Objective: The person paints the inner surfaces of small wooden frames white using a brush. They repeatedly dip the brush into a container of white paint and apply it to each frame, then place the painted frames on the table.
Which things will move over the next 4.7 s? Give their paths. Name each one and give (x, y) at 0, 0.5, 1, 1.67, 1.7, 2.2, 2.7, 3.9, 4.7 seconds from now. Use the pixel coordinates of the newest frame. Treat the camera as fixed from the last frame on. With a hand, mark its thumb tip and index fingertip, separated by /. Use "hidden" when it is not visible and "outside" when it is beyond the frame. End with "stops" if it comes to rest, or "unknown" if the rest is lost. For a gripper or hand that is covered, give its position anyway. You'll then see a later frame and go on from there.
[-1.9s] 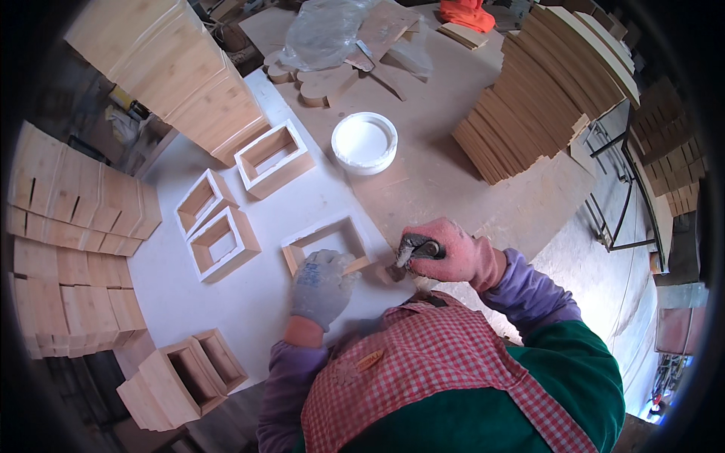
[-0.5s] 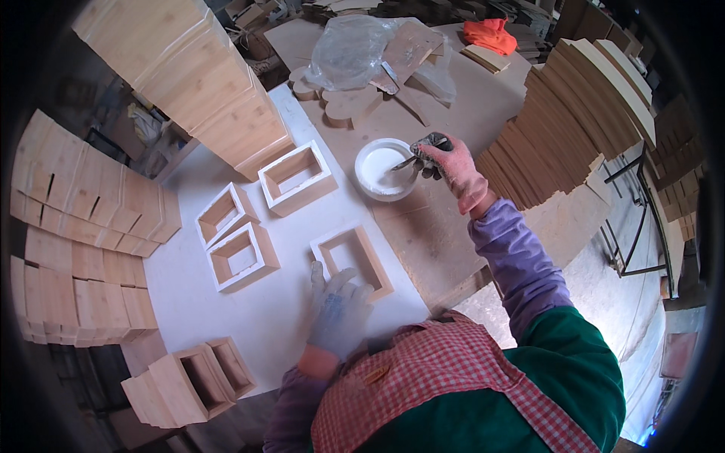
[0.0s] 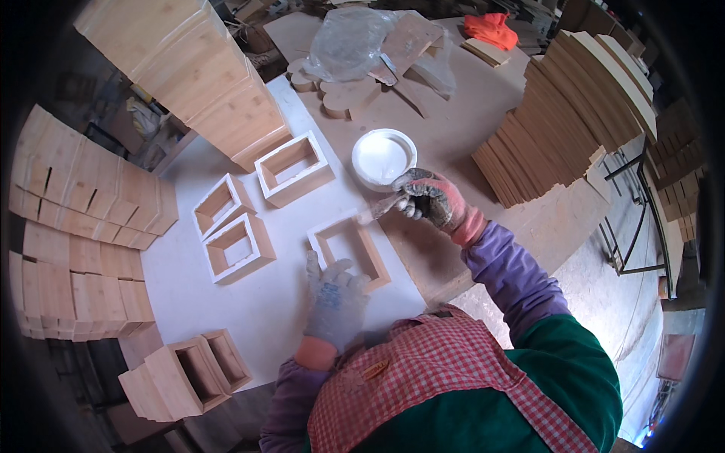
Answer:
small paint brush: (385, 206) (390, 201) (407, 251) (419, 278) (417, 277) (394, 223) (394, 240) (376, 197) (407, 178)
rectangular wooden frame: (349, 256) (348, 253) (350, 254) (347, 258) (347, 258) (339, 261) (337, 262) (339, 260) (305, 199)
left hand: (366, 296)/(364, 280) (367, 296)/(363, 281) (366, 295)/(363, 279) (327, 270)/(340, 252) (325, 270)/(339, 256) (353, 288)/(349, 275) (353, 288)/(349, 275) (353, 287)/(350, 275) (323, 227)/(303, 205)
right hand: (410, 182)/(398, 185) (395, 190)/(385, 190) (413, 251)/(405, 242) (425, 286)/(416, 275) (430, 274)/(422, 263) (420, 218)/(408, 210) (414, 219)/(404, 220) (386, 179)/(382, 175) (449, 170)/(436, 165)

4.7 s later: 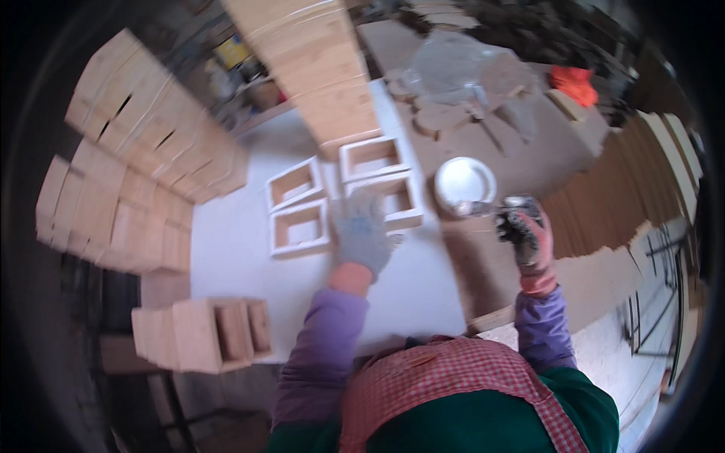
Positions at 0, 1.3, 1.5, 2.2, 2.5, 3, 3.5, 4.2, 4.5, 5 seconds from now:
small paint brush: (483, 208) (475, 190) (483, 181) (476, 195) (475, 212) (451, 255) (452, 242) (467, 347) (469, 353) (454, 269)
rectangular wooden frame: (231, 334) (269, 289) (333, 303) (343, 300) (372, 300) (417, 308) (413, 308) (413, 316) (410, 314) (403, 313)
rectangular wooden frame: (259, 328) (288, 299) (379, 302) (396, 299) stops
left hand: (394, 232)/(380, 206) (292, 343)/(283, 330) (371, 345)/(363, 334) (327, 301)/(314, 290) (346, 301)/(337, 284) (397, 335)/(389, 304) (388, 340)/(390, 326) (385, 338)/(394, 323) (368, 307)/(387, 299) (397, 330)/(406, 310)
right hand: (521, 211)/(510, 203) (482, 189)/(483, 181) (490, 182)/(491, 177) (498, 173)/(491, 181) (508, 197)/(495, 201) (488, 244)/(472, 238) (480, 237)/(469, 229) (478, 349)/(473, 338) (490, 347)/(484, 331) (487, 270)/(478, 259)

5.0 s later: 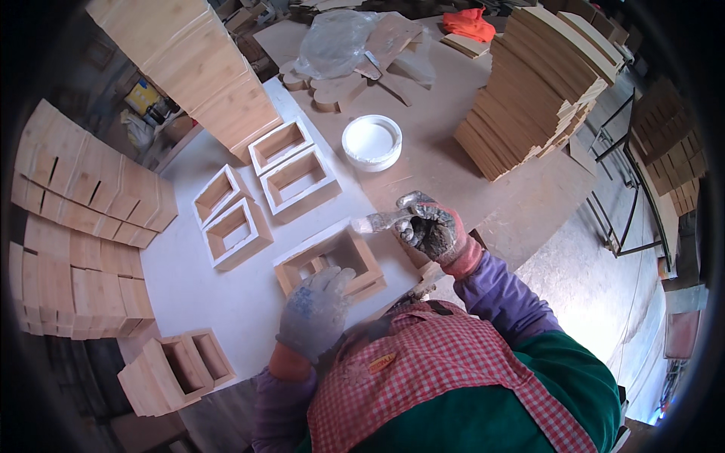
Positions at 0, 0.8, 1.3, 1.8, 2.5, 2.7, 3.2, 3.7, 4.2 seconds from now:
small paint brush: (385, 221) (385, 209) (408, 276) (367, 145) (386, 132) (390, 133) (383, 170) (380, 226) (400, 240)
left hand: (348, 298)/(348, 275) (348, 298)/(349, 275) (350, 297)/(350, 274) (322, 297)/(330, 275) (359, 307)/(355, 286) stops
right hand: (418, 210)/(405, 204) (400, 209)/(391, 199) (419, 267)/(404, 258) (379, 136)/(372, 131) (389, 128)/(391, 123) (393, 120)/(396, 121) (403, 141)/(389, 149) (399, 199)/(385, 200) (407, 238)/(398, 228)

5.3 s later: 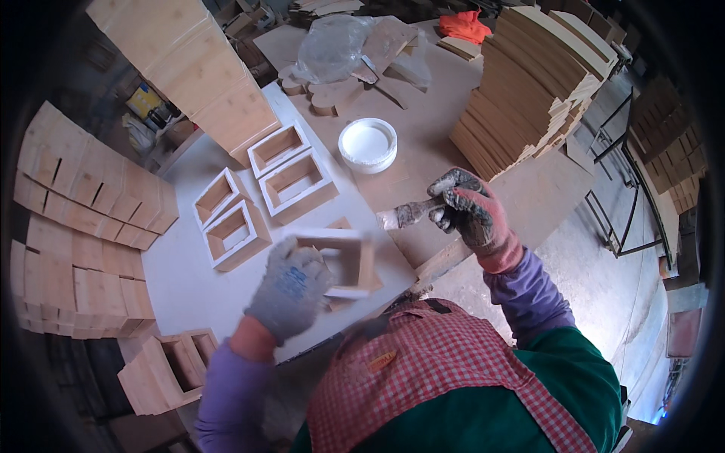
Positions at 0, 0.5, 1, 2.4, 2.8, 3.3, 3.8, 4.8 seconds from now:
small paint brush: (412, 212) (376, 223) (375, 212) (400, 257) (412, 164) (381, 142) (382, 136) (393, 220)
rectangular wooden frame: (331, 263) (326, 264) (326, 266) (325, 263) (259, 288) (243, 285) stops
rectangular wooden frame: (342, 268) (342, 268) (342, 268) (342, 268) (342, 268) (342, 268) (352, 248) (351, 247)
left hand: (324, 293)/(327, 283) (342, 301)/(336, 281) (341, 301)/(337, 281) (344, 300)/(338, 281) (276, 321)/(268, 309) (306, 305)/(288, 281) (347, 269)/(313, 236) (346, 266)/(314, 231)
right hand: (449, 195)/(434, 193) (400, 205)/(389, 202) (397, 199)/(387, 195) (415, 261)/(402, 250) (433, 166)/(423, 151) (384, 139)/(382, 132) (389, 123)/(390, 123) (408, 197)/(398, 200)

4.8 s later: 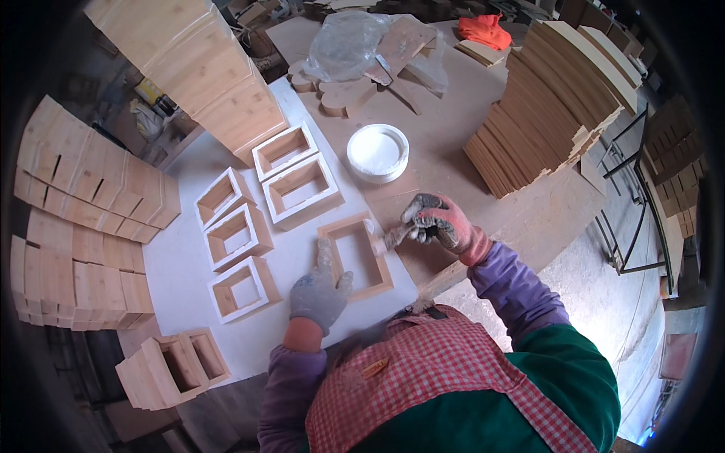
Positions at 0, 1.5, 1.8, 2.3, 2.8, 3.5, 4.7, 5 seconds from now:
small paint brush: (399, 234) (417, 230) (397, 231) (405, 232) (410, 252) (389, 145) (391, 169) (381, 209)
rectangular wooden frame: (355, 257) (345, 263) (346, 262) (346, 262) (347, 263) (337, 268) (350, 255) (350, 254)
left hand: (348, 277)/(318, 239) (363, 293)/(363, 275) (370, 290)/(367, 273) (370, 290)/(367, 274) (370, 289)/(365, 273) (366, 289)/(353, 270) (365, 298)/(361, 281) (365, 297)/(361, 281)
right hand: (417, 211)/(405, 214) (447, 224)/(435, 217) (419, 226)/(410, 217) (422, 219)/(413, 216) (422, 265)/(413, 257) (401, 146)/(398, 140) (408, 142)/(399, 147) (404, 187)/(393, 192)

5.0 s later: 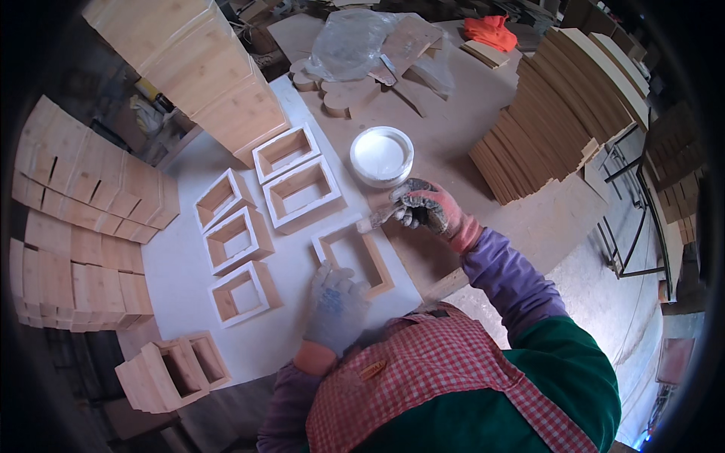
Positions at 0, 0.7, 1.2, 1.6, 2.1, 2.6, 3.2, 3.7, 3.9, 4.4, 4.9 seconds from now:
small paint brush: (384, 214) (391, 230) (413, 273) (422, 282) (396, 234) (407, 246) (411, 270) (394, 217) (393, 184) (408, 173) (395, 178)
rectangular wooden frame: (352, 259) (352, 261) (354, 261) (351, 263) (345, 267) (345, 268) (345, 267) (345, 266) (346, 265) (328, 242) (328, 242)
left hand: (367, 303)/(363, 287) (365, 302)/(362, 285) (364, 300)/(361, 280) (327, 276)/(339, 267) (357, 297)/(354, 284) (358, 297)/(354, 283) (359, 294)/(355, 284) (358, 294)/(355, 283) (358, 292)/(355, 280) (322, 302)/(302, 290) (216, 368)/(204, 382)
right hand: (408, 193)/(396, 197) (406, 218)/(397, 214) (420, 278)/(414, 268) (436, 262)/(428, 250) (426, 224)/(414, 221) (427, 232)/(418, 229) (422, 283)/(416, 275) (408, 197)/(400, 196) (420, 170)/(411, 170) (448, 163)/(433, 157) (439, 163)/(421, 158)

